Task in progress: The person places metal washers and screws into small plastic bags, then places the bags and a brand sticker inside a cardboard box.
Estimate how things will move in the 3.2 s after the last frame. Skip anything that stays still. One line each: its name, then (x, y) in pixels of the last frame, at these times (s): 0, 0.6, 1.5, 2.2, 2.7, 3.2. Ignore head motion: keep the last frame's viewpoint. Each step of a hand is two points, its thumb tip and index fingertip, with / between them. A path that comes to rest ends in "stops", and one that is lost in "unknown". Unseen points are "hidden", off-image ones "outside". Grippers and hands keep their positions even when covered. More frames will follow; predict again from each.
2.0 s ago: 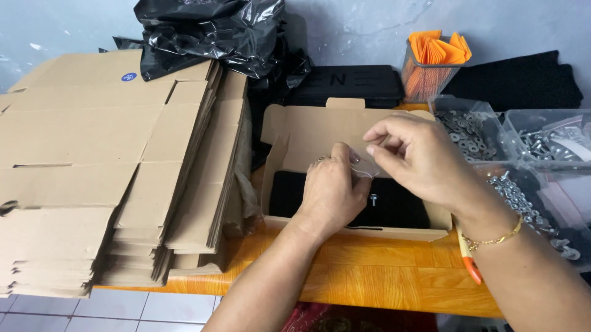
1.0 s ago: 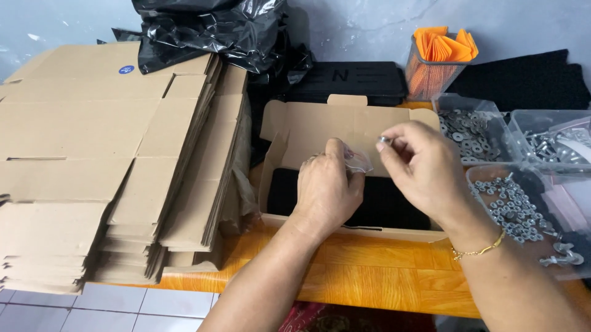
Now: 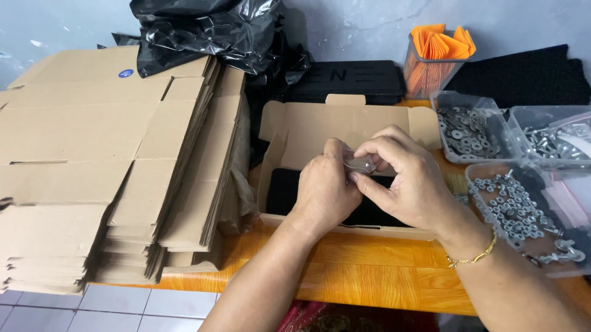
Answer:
small clear zip bag: (358, 164) (383, 136) (378, 133) (379, 152) (370, 165) (361, 151)
left hand: (357, 177)/(347, 160) (371, 168)/(366, 156) (369, 158)/(357, 139) (374, 164)/(372, 155) (379, 149)/(376, 152) (385, 180)/(355, 142)
right hand: (350, 174)/(356, 155) (413, 120)/(413, 125) (402, 125)/(402, 130) (391, 131)/(395, 133) (380, 142)/(385, 142) (365, 154)/(374, 158)

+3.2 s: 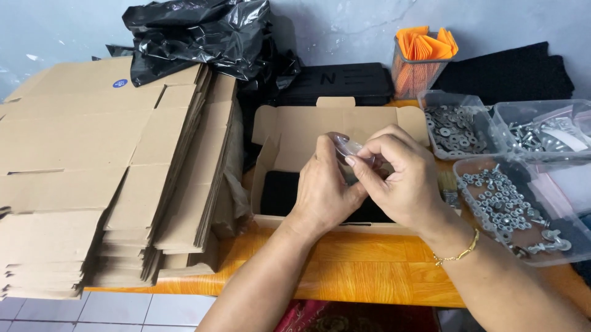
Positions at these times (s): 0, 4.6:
small clear zip bag: (349, 150) (354, 162)
left hand: (374, 178)/(344, 143) (360, 171)/(346, 153)
right hand: (352, 153)/(361, 157) (574, 174)/(573, 160)

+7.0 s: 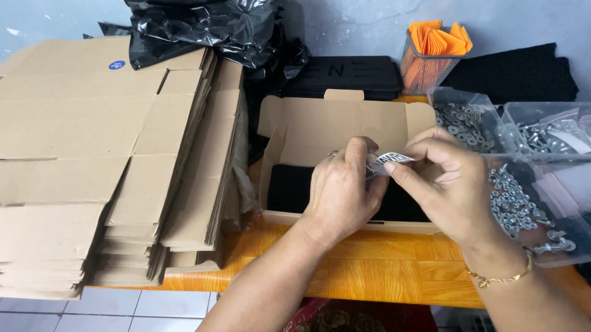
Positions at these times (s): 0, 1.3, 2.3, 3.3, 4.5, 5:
small clear zip bag: (376, 166) (377, 171) (405, 160) (400, 170) (387, 176) (389, 179)
white NAWRI brand sticker: (392, 160) hidden (394, 156) (397, 177) (385, 182) (380, 186)
left hand: (382, 172)/(370, 150) (382, 182)/(375, 156) (395, 185)/(396, 166) (391, 176)/(397, 176) (378, 162)/(383, 175) (383, 164)/(394, 171)
right hand: (389, 164)/(398, 164) (385, 171)/(381, 165) (413, 135)/(407, 138) (410, 151)/(409, 149) (402, 168)/(399, 162) (401, 165)/(381, 157)

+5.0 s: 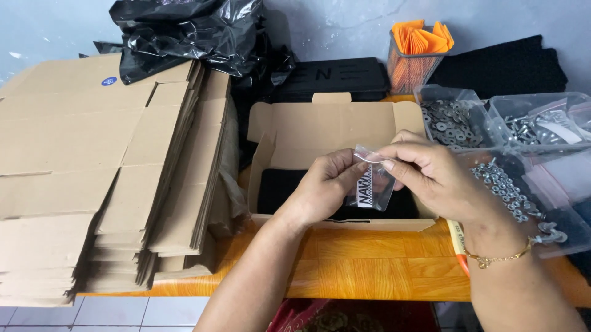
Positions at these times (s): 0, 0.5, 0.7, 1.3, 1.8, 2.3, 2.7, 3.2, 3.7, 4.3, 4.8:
small clear zip bag: (373, 178) (371, 178) (371, 176) (369, 171) (369, 172) (361, 171) (364, 173) (373, 167) (379, 174) (364, 175) (358, 190)
white NAWRI brand sticker: (365, 185) (361, 187) (359, 184) (358, 177) (359, 180) (354, 179) (355, 181) (364, 161) (372, 168) (358, 169) (354, 183)
left hand: (367, 164)/(379, 170) (369, 165)/(379, 168) (367, 159)/(373, 167) (364, 157)/(369, 162) (369, 160)/(370, 157) (369, 161)/(367, 155) (373, 164)/(372, 157) (369, 170)/(367, 167) (374, 183)/(372, 171) (346, 175)/(337, 154) (340, 182)/(340, 163)
right hand: (384, 164)/(365, 157) (383, 165)/(379, 159) (383, 166)/(381, 153) (384, 160)/(385, 163) (372, 163)/(372, 164) (376, 162)/(379, 169) (369, 166)/(372, 170) (386, 155)/(380, 139) (383, 148)/(382, 158) (384, 168)/(381, 136) (377, 185)/(372, 189)

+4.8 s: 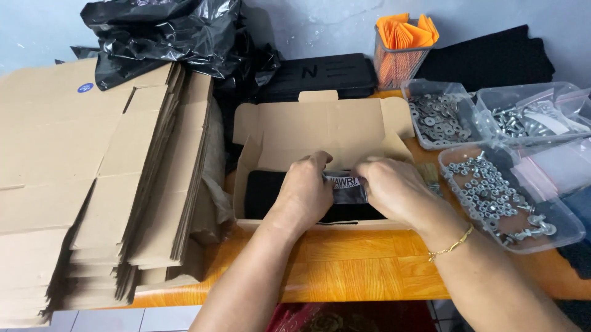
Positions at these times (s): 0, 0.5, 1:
left hand: (328, 181)/(328, 162) (339, 199)/(328, 182) (332, 198)/(326, 188)
right hand: (366, 183)/(361, 187) (363, 191)/(367, 187) (362, 199)/(364, 193)

